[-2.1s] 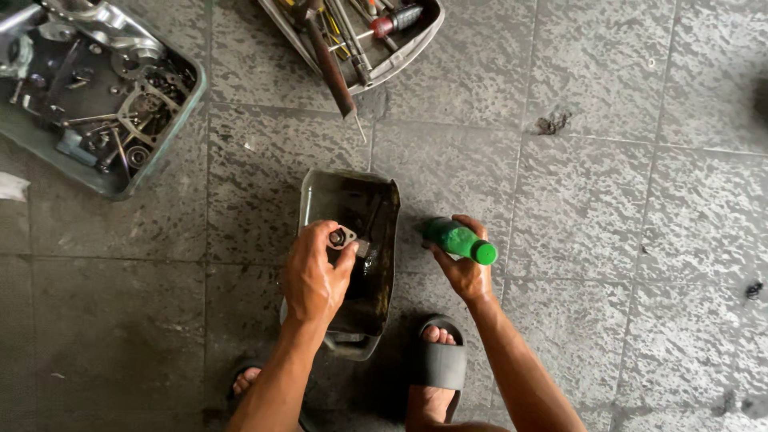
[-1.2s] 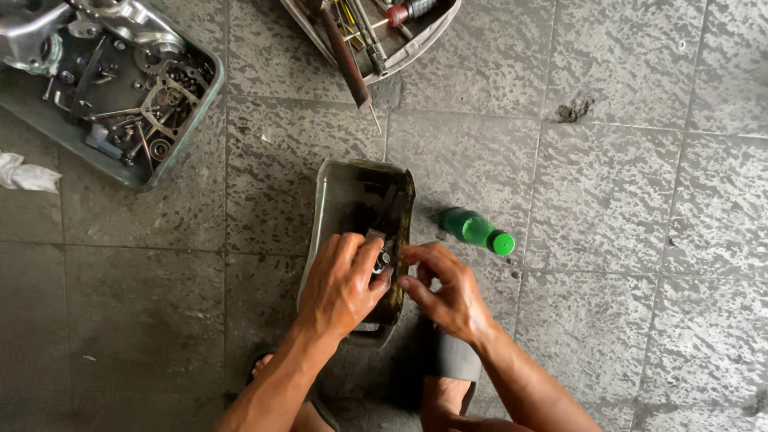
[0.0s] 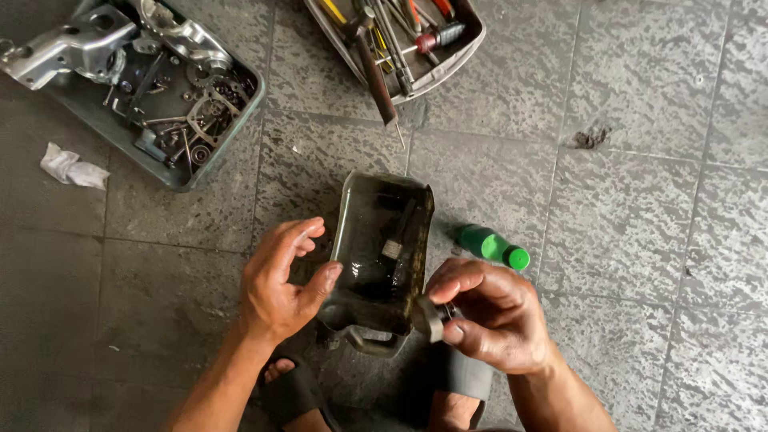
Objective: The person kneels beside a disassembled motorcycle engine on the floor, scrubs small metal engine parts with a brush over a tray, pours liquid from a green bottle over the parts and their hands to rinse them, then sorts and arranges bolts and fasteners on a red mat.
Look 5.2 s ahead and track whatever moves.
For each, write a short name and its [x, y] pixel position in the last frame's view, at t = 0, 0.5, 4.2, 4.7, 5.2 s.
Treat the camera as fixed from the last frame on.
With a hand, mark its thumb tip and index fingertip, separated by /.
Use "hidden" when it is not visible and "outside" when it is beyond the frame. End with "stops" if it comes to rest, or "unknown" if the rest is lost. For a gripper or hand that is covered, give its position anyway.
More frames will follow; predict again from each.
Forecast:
small flanged metal engine part: [434, 317] [389, 314] hidden outside outside
left hand: [337, 265]/[317, 222] [331, 241]/[325, 234] unknown
right hand: [439, 314]/[430, 289] [392, 296]/[386, 278] unknown

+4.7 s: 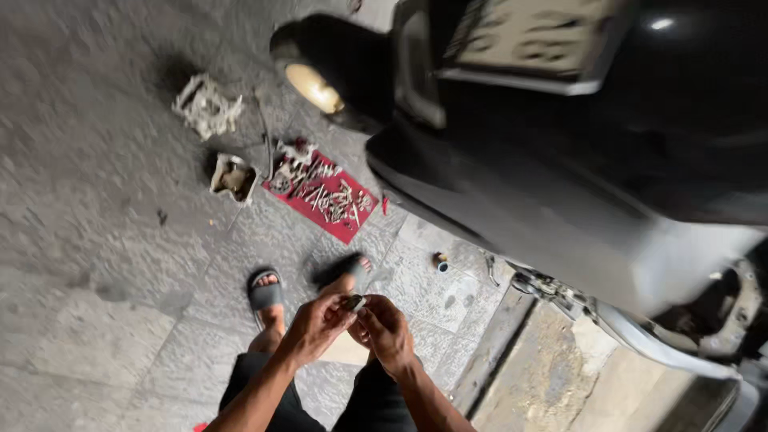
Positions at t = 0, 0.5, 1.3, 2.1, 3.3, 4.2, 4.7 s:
small flanged metal engine part: [354, 304] [291, 251] [313, 276] [305, 257] [312, 264] [320, 258] [328, 253]
left hand: [355, 316]/[355, 299] [296, 256]/[290, 247] [320, 280]/[309, 272] [314, 261]/[303, 254] [309, 259]/[312, 260] [311, 257]/[314, 255] [314, 257]/[315, 254]
right hand: [361, 309]/[358, 303] [368, 251]/[368, 248] [380, 229]/[382, 226] [359, 214]/[360, 212] [330, 250]/[329, 246] [319, 267]/[320, 252] [325, 258]/[328, 245]

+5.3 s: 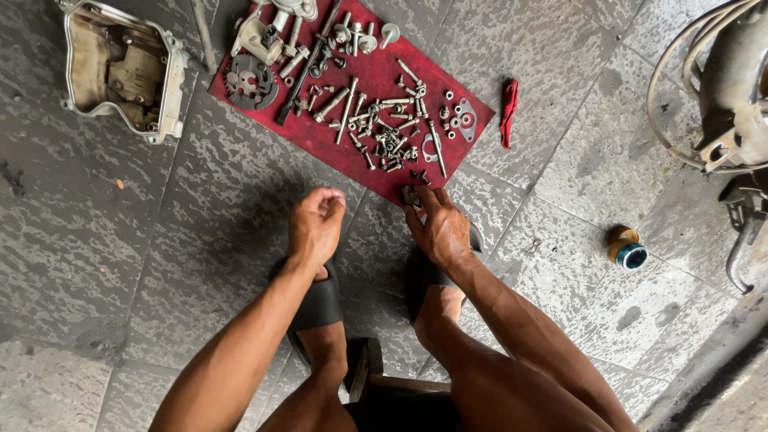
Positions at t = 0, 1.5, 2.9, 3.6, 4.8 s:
small flanged metal engine part: [412, 198] [368, 222] [364, 216] [362, 217] [351, 215]
left hand: [343, 199]/[344, 198] [367, 223]/[369, 210] [357, 217]/[362, 202] [357, 222]/[362, 205] [344, 217]/[354, 203]
right hand: [407, 207]/[416, 185] [405, 199]/[406, 185] [388, 221]/[385, 213] [391, 219]/[388, 210] [425, 116]/[425, 106]

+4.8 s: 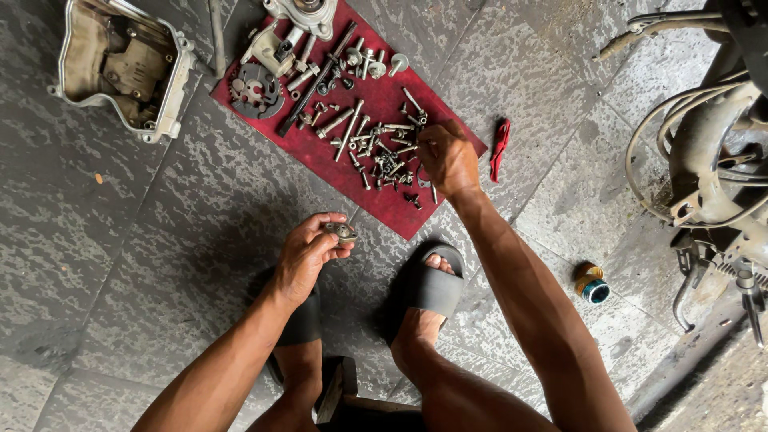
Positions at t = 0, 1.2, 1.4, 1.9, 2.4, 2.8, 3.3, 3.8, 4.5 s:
small flanged metal engine part: [340, 232] [332, 242] [328, 242] [327, 251] [363, 256] [362, 273] [366, 281] stops
short silver bolt: hidden hidden hidden hidden [383, 229] [387, 248] [396, 257] stops
short silver bolt: hidden hidden hidden hidden hidden [404, 242] [403, 256] [404, 256] [402, 262]
left hand: [332, 234]/[343, 219] [331, 239]/[344, 226] [326, 239]/[338, 227] [332, 231]/[339, 231] [381, 233]/[385, 229] [381, 248]/[387, 246] [389, 257]/[398, 257] [390, 258]/[399, 259] [385, 257]/[392, 259]
right hand: [420, 143]/[421, 134] [436, 169]/[432, 168] [431, 130]/[429, 123] [430, 136]/[426, 130] [389, 244]/[391, 232] [416, 256]/[414, 241] [405, 271]/[417, 262] [407, 270]/[419, 261] [401, 272]/[398, 252]

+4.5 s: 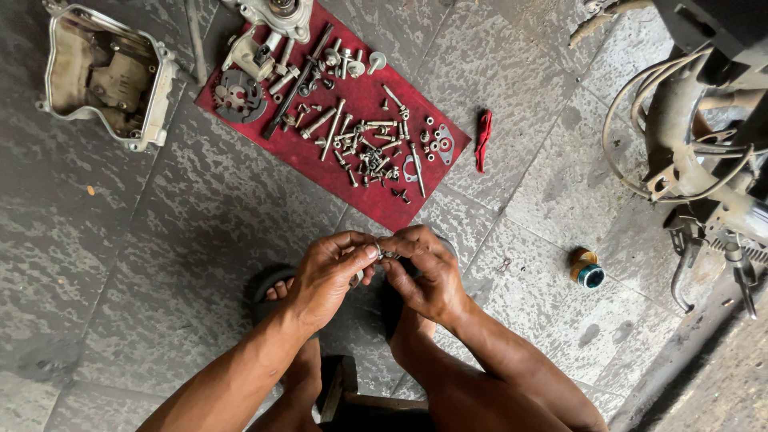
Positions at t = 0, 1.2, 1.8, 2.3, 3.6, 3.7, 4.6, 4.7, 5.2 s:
small flanged metal engine part: [356, 277] [358, 280] [346, 277] [337, 269] [340, 268] [339, 269] [311, 273] stops
short silver bolt: [380, 252] [380, 273] [385, 259] hidden hidden hidden hidden hidden hidden
short silver bolt: [390, 254] [389, 275] [393, 260] hidden [402, 219] [402, 218] [391, 204] [390, 203] hidden
left hand: [374, 251]/[380, 253] [373, 266]/[377, 275] [350, 258]/[364, 251] [335, 257]/[352, 244] [343, 242]/[354, 244] [343, 243]/[354, 246] [313, 245]/[327, 248] stops
right hand: [389, 265]/[385, 245] [376, 287]/[372, 263] [384, 273]/[383, 250] [386, 208]/[381, 203] [415, 223]/[409, 215] [416, 215]/[412, 215] [374, 184]/[368, 189] [401, 196]/[390, 205] [418, 123]/[421, 132]

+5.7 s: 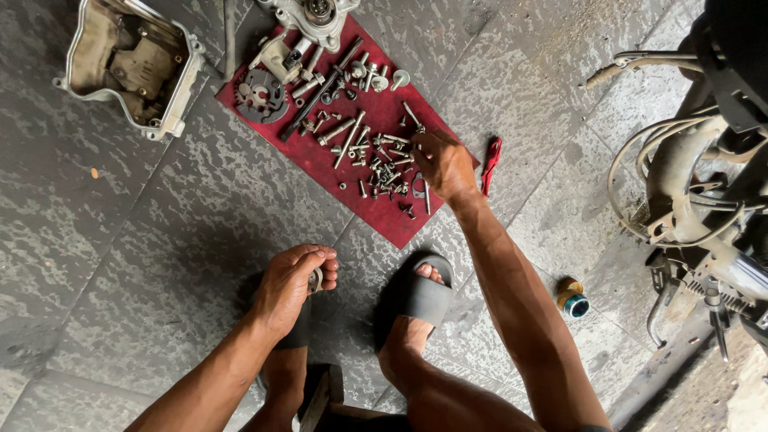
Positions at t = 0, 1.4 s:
small flanged metal engine part: [316, 280] [336, 282]
left hand: [321, 253]/[334, 257] [344, 257]/[354, 263]
right hand: [416, 152]/[415, 138] [426, 291]/[420, 305]

